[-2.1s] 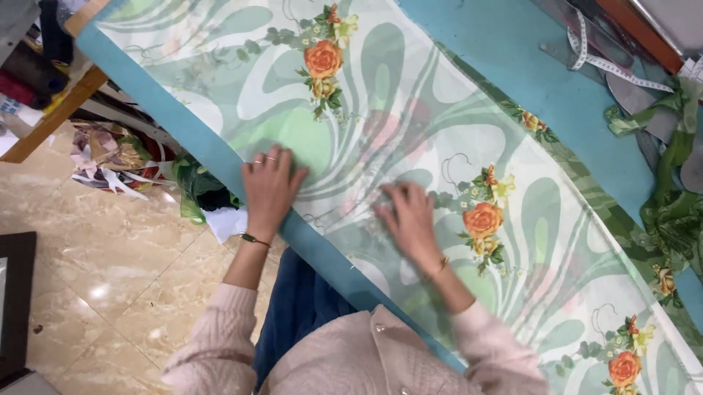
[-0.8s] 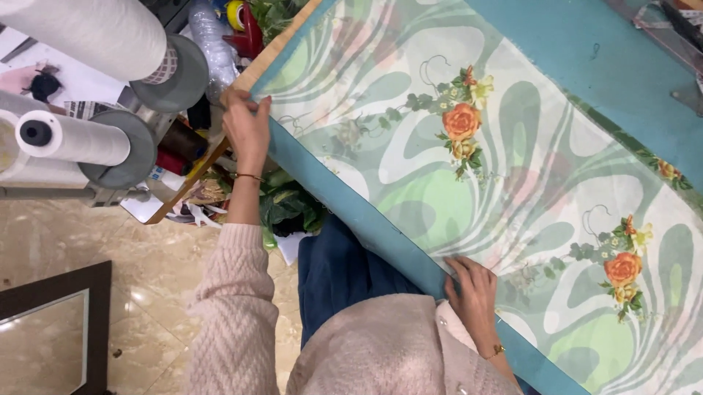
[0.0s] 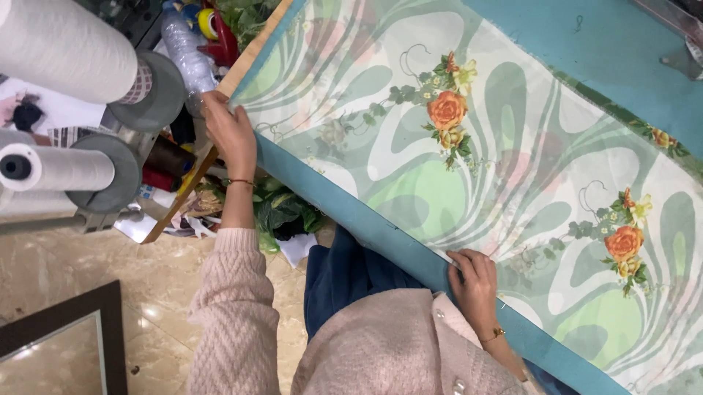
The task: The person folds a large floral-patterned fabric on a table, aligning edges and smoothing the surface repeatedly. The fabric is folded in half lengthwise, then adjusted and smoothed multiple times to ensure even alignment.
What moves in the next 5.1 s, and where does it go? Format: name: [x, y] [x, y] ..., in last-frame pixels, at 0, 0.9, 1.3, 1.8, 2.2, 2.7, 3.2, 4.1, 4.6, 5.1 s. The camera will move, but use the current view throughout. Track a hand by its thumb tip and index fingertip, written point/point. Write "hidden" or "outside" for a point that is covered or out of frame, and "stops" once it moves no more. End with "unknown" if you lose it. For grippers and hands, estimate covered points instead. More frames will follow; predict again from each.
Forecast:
green floral-patterned fabric: [505, 176] [517, 165] [510, 175] [515, 163] [516, 152] [516, 152] [537, 169] [607, 236] [613, 231] [629, 232]
left hand: [234, 110]/[227, 104] outside outside outside outside [412, 8]/outside [392, 80]/[377, 41] [666, 335]/[684, 303] [701, 348]/outside outside
right hand: [453, 261]/[449, 253] [478, 237]/[483, 223] [551, 145]/[557, 133] [593, 104]/[598, 107] [601, 99]/[614, 91] [593, 146]/[613, 135] [627, 272]/[656, 270] outside outside outside

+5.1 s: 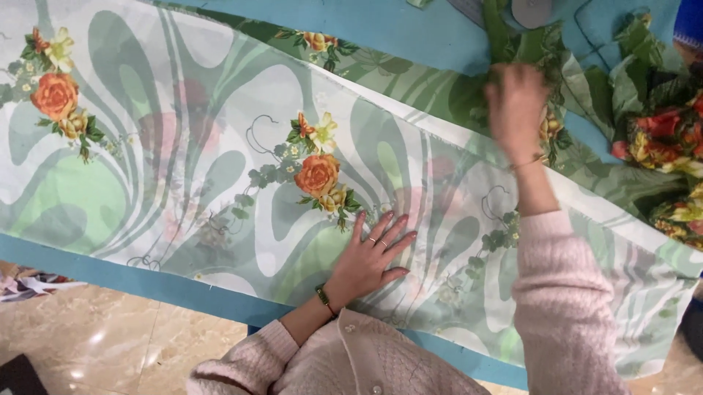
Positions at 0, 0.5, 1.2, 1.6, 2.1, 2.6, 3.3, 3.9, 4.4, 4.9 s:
green floral-patterned fabric: [302, 181] [287, 192] [284, 191] [291, 196] [275, 210] [275, 210] [293, 212] [293, 212] [286, 216] [275, 208]
left hand: [410, 273]/[416, 233] [407, 277]/[413, 237] [388, 249]/[390, 216] [271, 221]/[249, 193] [62, 299]/[61, 286] [141, 274]/[154, 262] [119, 249]/[127, 250] [126, 250]/[123, 247] [116, 260]/[109, 261] [161, 239]/[142, 222]
right hand: [487, 88]/[490, 71] [382, 37]/[385, 12] [369, 127]/[373, 100] [568, 184]/[574, 173] [460, 311]/[473, 302] [504, 365]/[493, 344] [564, 358]/[563, 372] [610, 376]/[607, 394] [585, 365]/[617, 384] [314, 295]/[317, 277]

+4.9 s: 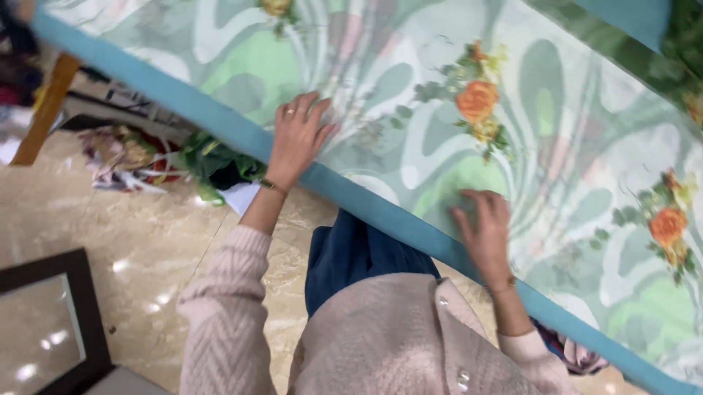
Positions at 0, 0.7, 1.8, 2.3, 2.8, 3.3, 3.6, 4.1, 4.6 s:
green floral-patterned fabric: [450, 115] [441, 111] [461, 113] [515, 130] [544, 137] [510, 126] [520, 128] [575, 146] [608, 152]
left hand: [333, 123]/[326, 101] [287, 121]/[277, 113] [456, 213]/[458, 196] [558, 277]/[558, 262] [588, 308]/[602, 291] [618, 379]/[604, 365] [600, 342]/[622, 318] [630, 358]/[670, 344] [646, 367]/[665, 348]
right hand: [457, 210]/[466, 193] [382, 212]/[388, 196] [506, 239]/[521, 229] [597, 291]/[611, 278] [672, 262]/[669, 256] outside/[699, 71] outside unknown

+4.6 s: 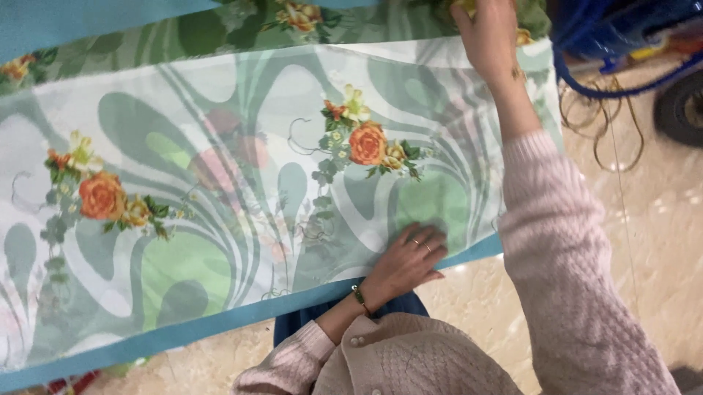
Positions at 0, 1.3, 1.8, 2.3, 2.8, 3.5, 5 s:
green floral-patterned fabric: [187, 187] [296, 154] [325, 157] [287, 147] [297, 131] [311, 141] [312, 145]
left hand: [446, 276]/[445, 250] [436, 166]/[435, 127] [455, 118]/[447, 99] outside outside [459, 58]/[439, 41] [461, 58]/[441, 11]

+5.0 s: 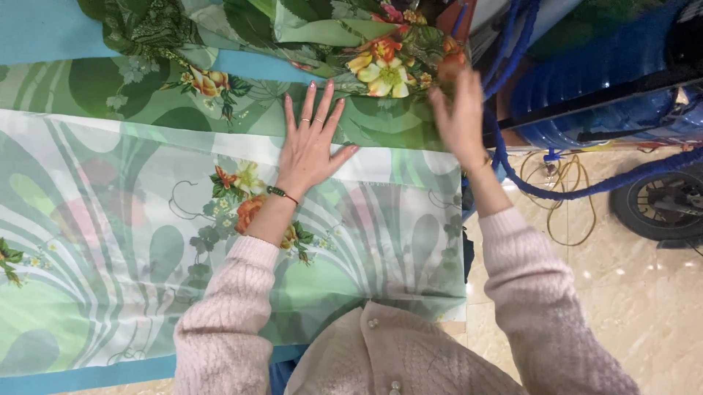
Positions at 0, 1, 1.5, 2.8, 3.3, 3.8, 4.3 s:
green floral-patterned fabric: [176, 214] [163, 257] [152, 263] [157, 220] [143, 221] [131, 237] [148, 258]
left hand: [360, 146]/[344, 98] [358, 348]/[355, 343] [358, 354]/[354, 350] [325, 74]/[325, 70] [303, 93]/[304, 79] [287, 126]/[270, 98] [341, 296]/[330, 263]
right hand: [436, 91]/[440, 74] [449, 154]/[438, 149] [432, 114]/[440, 123] [366, 54]/[368, 60] [330, 128]/[326, 108] [454, 155]/[465, 139] [437, 255]/[446, 234]

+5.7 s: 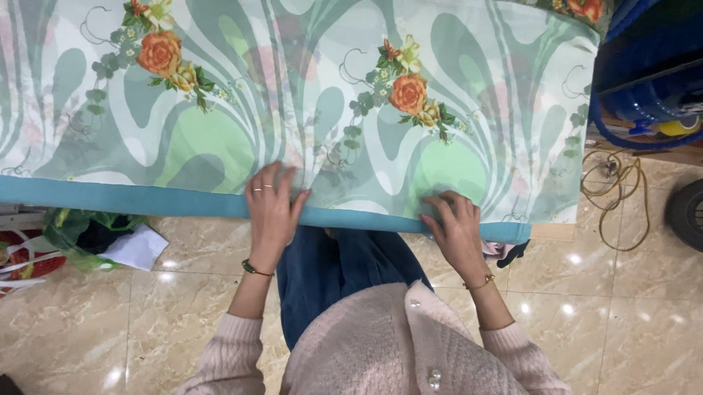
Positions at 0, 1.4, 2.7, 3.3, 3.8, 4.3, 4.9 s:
green floral-patterned fabric: [236, 99] [315, 90] [322, 89] [318, 88] [331, 88] stops
left hand: [311, 193]/[297, 176] [441, 194]/[436, 190] [446, 191]/[435, 193] stops
right hand: [423, 219]/[426, 202] [578, 200]/[576, 204] [573, 199]/[575, 197] [578, 203]/[577, 202] [560, 204]/[565, 193] [554, 200]/[559, 194] [553, 194]/[556, 190]

